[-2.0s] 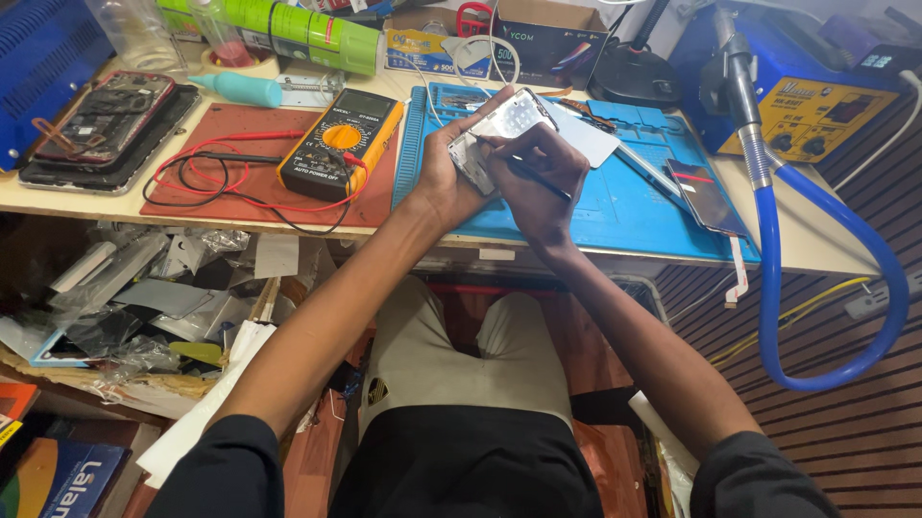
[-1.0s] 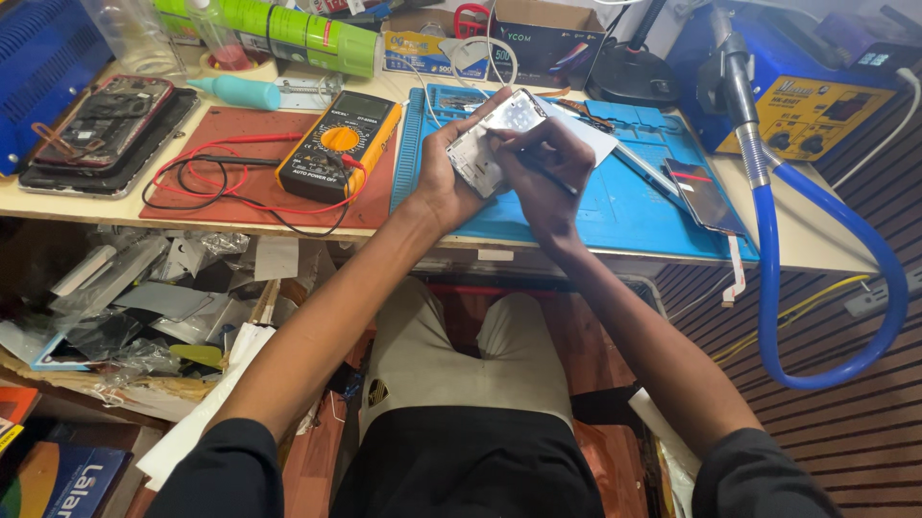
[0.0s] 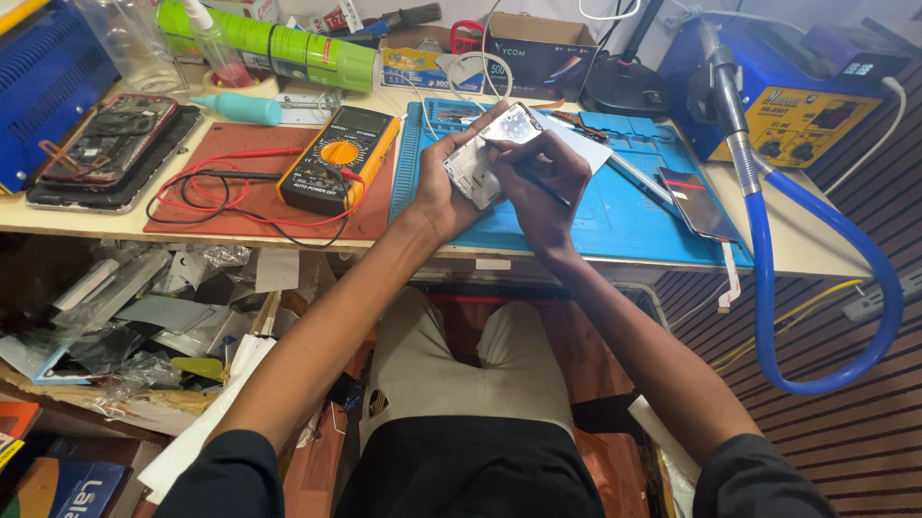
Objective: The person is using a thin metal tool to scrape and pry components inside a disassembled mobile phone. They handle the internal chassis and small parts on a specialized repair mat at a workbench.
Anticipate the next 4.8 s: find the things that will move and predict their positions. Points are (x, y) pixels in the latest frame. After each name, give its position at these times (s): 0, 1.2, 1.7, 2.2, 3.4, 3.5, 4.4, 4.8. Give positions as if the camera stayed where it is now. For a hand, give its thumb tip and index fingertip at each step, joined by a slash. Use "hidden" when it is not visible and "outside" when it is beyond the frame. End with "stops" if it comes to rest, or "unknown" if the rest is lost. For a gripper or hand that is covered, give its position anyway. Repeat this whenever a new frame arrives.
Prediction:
thin metal pry tool: (529, 173) (531, 174) (536, 171) (547, 163) (545, 166) (545, 167) (530, 175) (542, 168)

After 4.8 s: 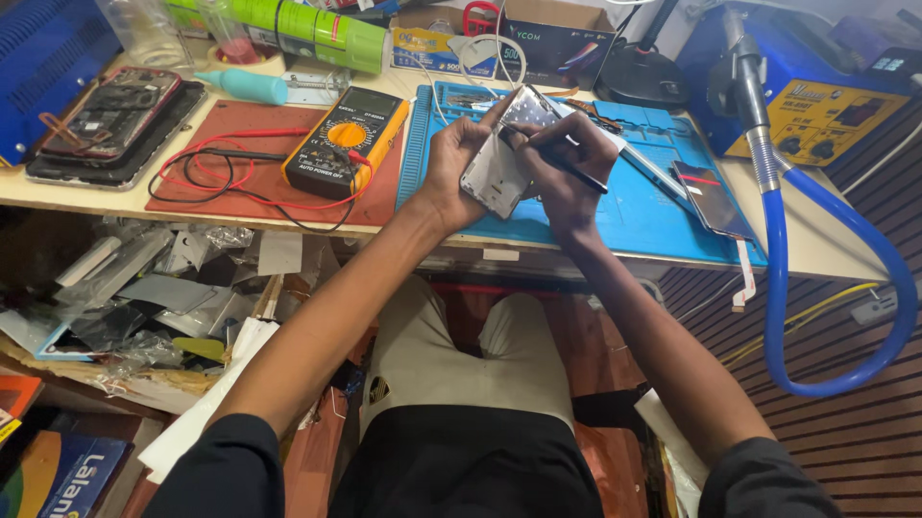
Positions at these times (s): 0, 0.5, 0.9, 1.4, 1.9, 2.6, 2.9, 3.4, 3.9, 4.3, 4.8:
silver phone chassis: (509, 151) (496, 158) (495, 162) (495, 162) (495, 157) (500, 155) (499, 155) (498, 163) stops
thin metal pry tool: (558, 160) (551, 170) (552, 173) (547, 176) (519, 191) (519, 196) (521, 196) (528, 191) (542, 178) (520, 186) (544, 177)
left hand: (481, 130)/(521, 94) (488, 111)/(518, 80) (491, 108)/(523, 88) (491, 112)/(520, 92) (478, 120)/(503, 97) (481, 120)/(502, 95) (477, 121)/(493, 97) (482, 121)/(505, 98) (493, 120)/(521, 95) (490, 122)/(510, 104) (491, 123)/(517, 101)
right hand: (518, 143)/(534, 143) (511, 158)/(520, 147) (511, 157)/(521, 152) (508, 159)/(518, 158) (490, 176)/(496, 165) (490, 173)/(497, 170) (494, 166)/(502, 168) (494, 162)/(506, 164) (504, 161)/(517, 158) stops

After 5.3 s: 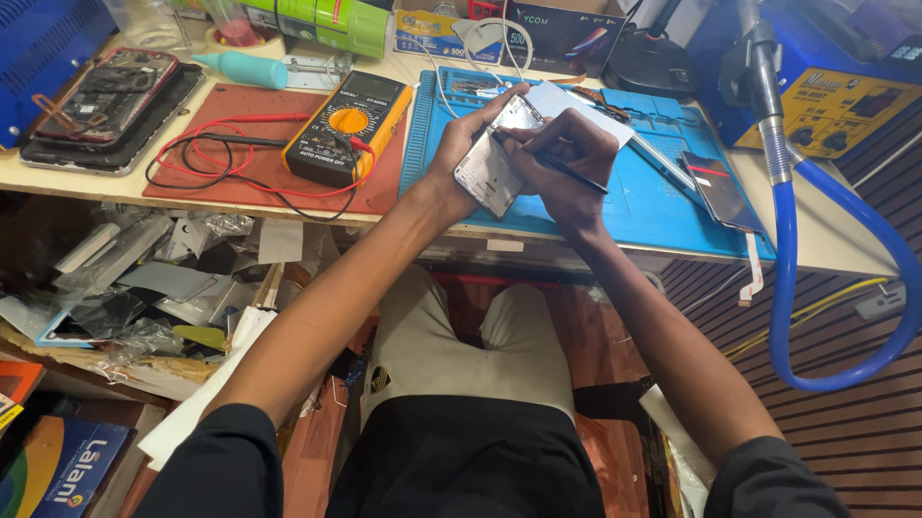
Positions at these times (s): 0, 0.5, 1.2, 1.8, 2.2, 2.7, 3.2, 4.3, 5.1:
thin metal pry tool: (555, 163) (536, 171) (537, 171) (549, 163) (560, 160) (562, 161) (561, 162) (560, 166) (578, 136)
right hand: (510, 146)/(529, 148) (502, 143)/(514, 146) (507, 146)/(516, 142) (513, 141)/(523, 142) (519, 143)/(532, 141) (517, 144)/(534, 143) (518, 144)/(535, 143) (515, 150)/(531, 154) (527, 121)/(544, 116)

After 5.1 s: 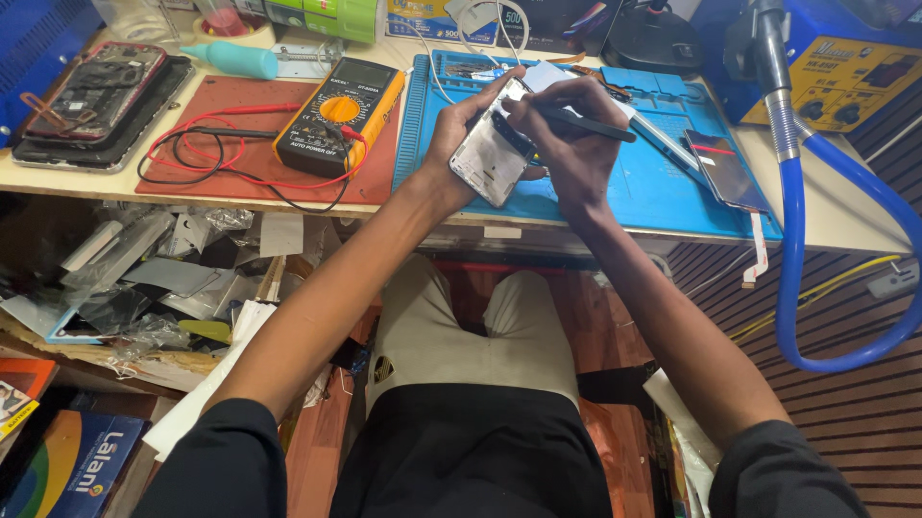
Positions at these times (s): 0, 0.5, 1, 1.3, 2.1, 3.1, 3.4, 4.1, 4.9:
thin metal pry tool: (573, 119) (593, 111) (582, 108) (574, 115) (553, 148) (560, 144) stops
left hand: (492, 88)/(525, 66) (506, 84)/(524, 73) (474, 72)/(501, 62) (486, 79)/(518, 61) (494, 87)/(525, 69) (493, 90)/(523, 82) stops
right hand: (520, 105)/(538, 99) (561, 85)/(552, 89) (546, 95)/(548, 92) (527, 105)/(533, 81) (506, 137)/(512, 122) (510, 124)/(522, 119) (508, 118)/(521, 116) (511, 119)/(521, 116) (511, 126)/(522, 115)

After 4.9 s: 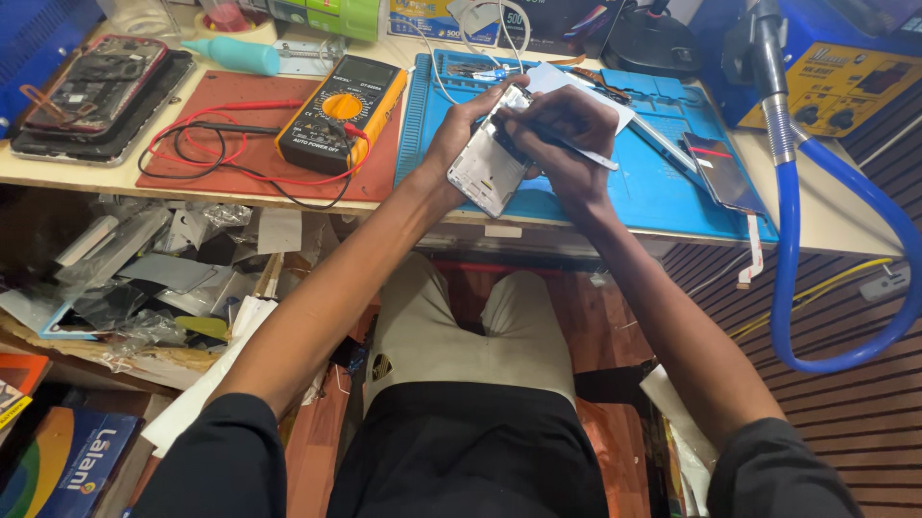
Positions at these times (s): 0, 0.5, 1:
right hand: (513, 126)/(525, 115) (521, 111)/(532, 109) (523, 110)/(535, 108)

